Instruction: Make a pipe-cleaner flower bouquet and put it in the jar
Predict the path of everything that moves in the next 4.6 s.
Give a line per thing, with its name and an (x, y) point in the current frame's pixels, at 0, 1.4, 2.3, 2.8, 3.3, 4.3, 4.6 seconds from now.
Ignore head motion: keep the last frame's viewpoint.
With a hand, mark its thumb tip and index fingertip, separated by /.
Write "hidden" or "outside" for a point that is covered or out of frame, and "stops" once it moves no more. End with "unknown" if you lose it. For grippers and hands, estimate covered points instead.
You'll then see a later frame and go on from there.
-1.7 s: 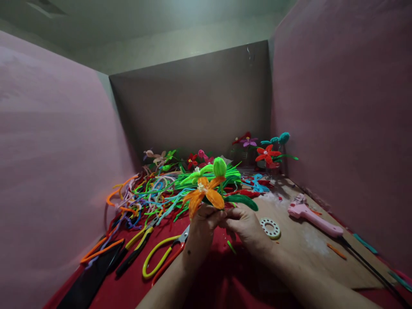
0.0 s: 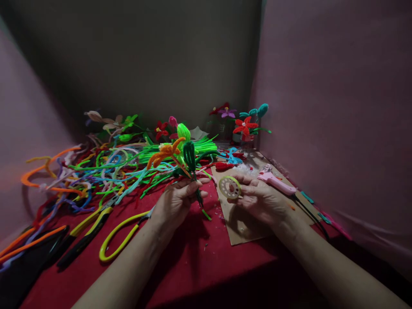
orange and green pipe-cleaner bouquet: (183, 159) (211, 172) (205, 168) (206, 168) (206, 168) (219, 174) (221, 175)
floral tape roll: (229, 188) (228, 224) (225, 213) (224, 212) (234, 209) hidden hidden
left hand: (201, 183)/(204, 181) (218, 205)/(223, 206) (211, 198)/(215, 201) (211, 198)/(212, 201) (215, 198)/(218, 202) (224, 208)/(225, 212) (223, 207)/(224, 213)
right hand: (241, 190)/(233, 177) (228, 209)/(228, 208) (249, 202)/(245, 204) (237, 209)/(228, 194) (229, 198)/(223, 202) (223, 200)/(220, 210) (219, 200)/(217, 215)

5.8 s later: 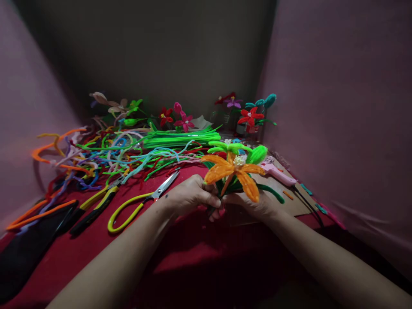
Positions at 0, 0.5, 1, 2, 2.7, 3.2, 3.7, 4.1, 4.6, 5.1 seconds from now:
orange and green pipe-cleaner bouquet: (233, 172) (237, 160) (238, 154) (241, 151) (240, 139) (232, 140) (236, 143) (240, 146) (239, 142) (239, 143)
left hand: (220, 206)/(223, 208) (223, 189)/(221, 196) (226, 182)/(219, 183) (217, 181)/(224, 174) (216, 176)/(214, 174) (214, 172)/(207, 173) (222, 176)/(217, 178) (216, 180)/(221, 168) (212, 179)/(219, 170) (216, 173)/(219, 170)
right hand: (223, 197)/(220, 196) (225, 184)/(219, 182) (226, 180)/(220, 180) (223, 173)/(220, 175) (222, 172)/(214, 160) (218, 170)/(215, 164) (222, 177)/(218, 189) (221, 170)/(217, 176) (220, 169)/(213, 169) (221, 168)/(216, 171)

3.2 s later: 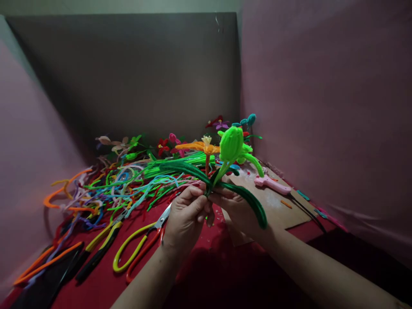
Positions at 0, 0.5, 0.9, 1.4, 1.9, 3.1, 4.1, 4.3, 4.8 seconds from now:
orange and green pipe-cleaner bouquet: (219, 165) (222, 167) (228, 167) (226, 164) (226, 165) (213, 164) (209, 162) (209, 161) (212, 170)
left hand: (207, 196)/(202, 198) (214, 199)/(211, 200) (212, 202)/(215, 190) (208, 201)/(213, 191) (209, 196)/(212, 192) (213, 199)/(211, 212) (212, 198)/(212, 204) (210, 197)/(209, 207) (207, 210)/(211, 220)
right hand: (209, 193)/(207, 188) (213, 200)/(212, 211) (214, 192)/(212, 198) (212, 192)/(207, 192) (213, 191)/(209, 194) (212, 190)/(212, 196) (209, 190)/(209, 196) (207, 191)/(209, 195) (209, 206)/(208, 209)

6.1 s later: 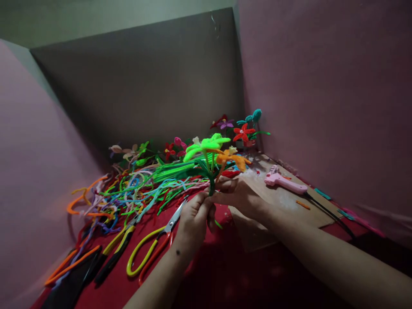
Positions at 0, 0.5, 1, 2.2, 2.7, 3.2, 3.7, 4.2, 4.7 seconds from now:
orange and green pipe-cleaner bouquet: (213, 160) (213, 165) (214, 163) (218, 164) (216, 158) (222, 159) (226, 157) (220, 157) (222, 156)
left hand: (215, 198)/(214, 210) (210, 210)/(212, 220) (217, 200)/(217, 209) (220, 213)/(225, 227) (220, 205)/(223, 218) (217, 205)/(219, 206) (218, 209)/(221, 214) (217, 200)/(219, 209) (218, 202)/(219, 207)
right hand: (211, 197)/(211, 200) (216, 207)/(212, 204) (214, 198)/(213, 200) (218, 204)/(211, 204) (214, 200)/(207, 196) (213, 192)/(214, 198) (217, 201)/(205, 204) (212, 195)/(205, 196) (215, 191)/(213, 202)

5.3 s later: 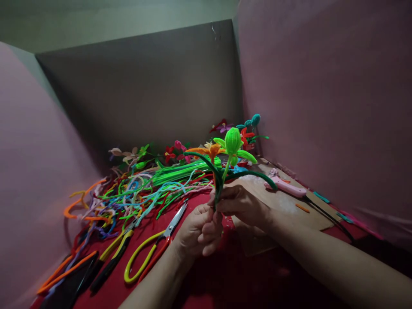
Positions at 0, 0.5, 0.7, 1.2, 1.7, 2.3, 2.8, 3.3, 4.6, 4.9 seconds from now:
orange and green pipe-cleaner bouquet: (223, 163) (223, 162) (220, 163) (215, 166) (205, 171) (213, 164) (217, 168) (221, 165) (224, 175) (227, 172)
left hand: (215, 209)/(213, 224) (219, 201)/(220, 214) (215, 208)/(219, 220) (219, 205)/(220, 214) (210, 226)/(208, 246) (216, 210)/(220, 224) (214, 201)/(216, 211) (214, 205)/(218, 211) (223, 207)/(226, 212) (198, 204)/(197, 204)
right hand: (216, 206)/(210, 206) (214, 199)/(211, 202) (215, 205)/(211, 210) (210, 200)/(207, 205) (210, 224)/(196, 218) (213, 203)/(210, 206) (214, 204)/(211, 205) (222, 204)/(219, 205) (219, 192)/(228, 193) (220, 189)/(228, 190)

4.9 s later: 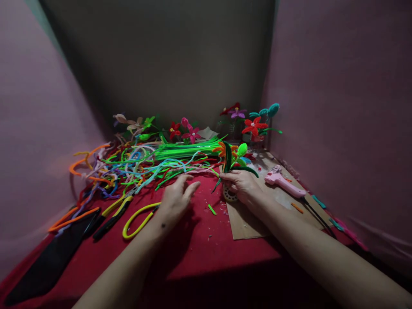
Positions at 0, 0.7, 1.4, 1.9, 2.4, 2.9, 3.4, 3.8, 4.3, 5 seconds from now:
orange and green pipe-cleaner bouquet: (230, 160) (233, 160) (238, 159) (237, 156) (239, 158) (237, 158) (238, 159) (226, 152) (224, 152) (207, 161)
scissors with yellow and red handles: (145, 217) (174, 236) (204, 218) (202, 218) (171, 222) (155, 212) stops
left hand: (196, 185)/(195, 185) (175, 250)/(180, 241) (197, 223)/(196, 224) (191, 220)/(192, 220) (161, 223)/(162, 218) (211, 186)/(210, 185) (216, 180)/(212, 182) (216, 188)/(212, 183) (210, 173)/(207, 171) (214, 176)/(215, 175)
right hand: (220, 175)/(228, 177) (220, 174)/(228, 180) (222, 171)/(229, 176) (222, 171)/(228, 174) (223, 170)/(227, 176) (222, 171)/(229, 179) (221, 173)/(221, 177) (220, 174)/(217, 178) (225, 177)/(218, 178) (218, 182)/(211, 178)

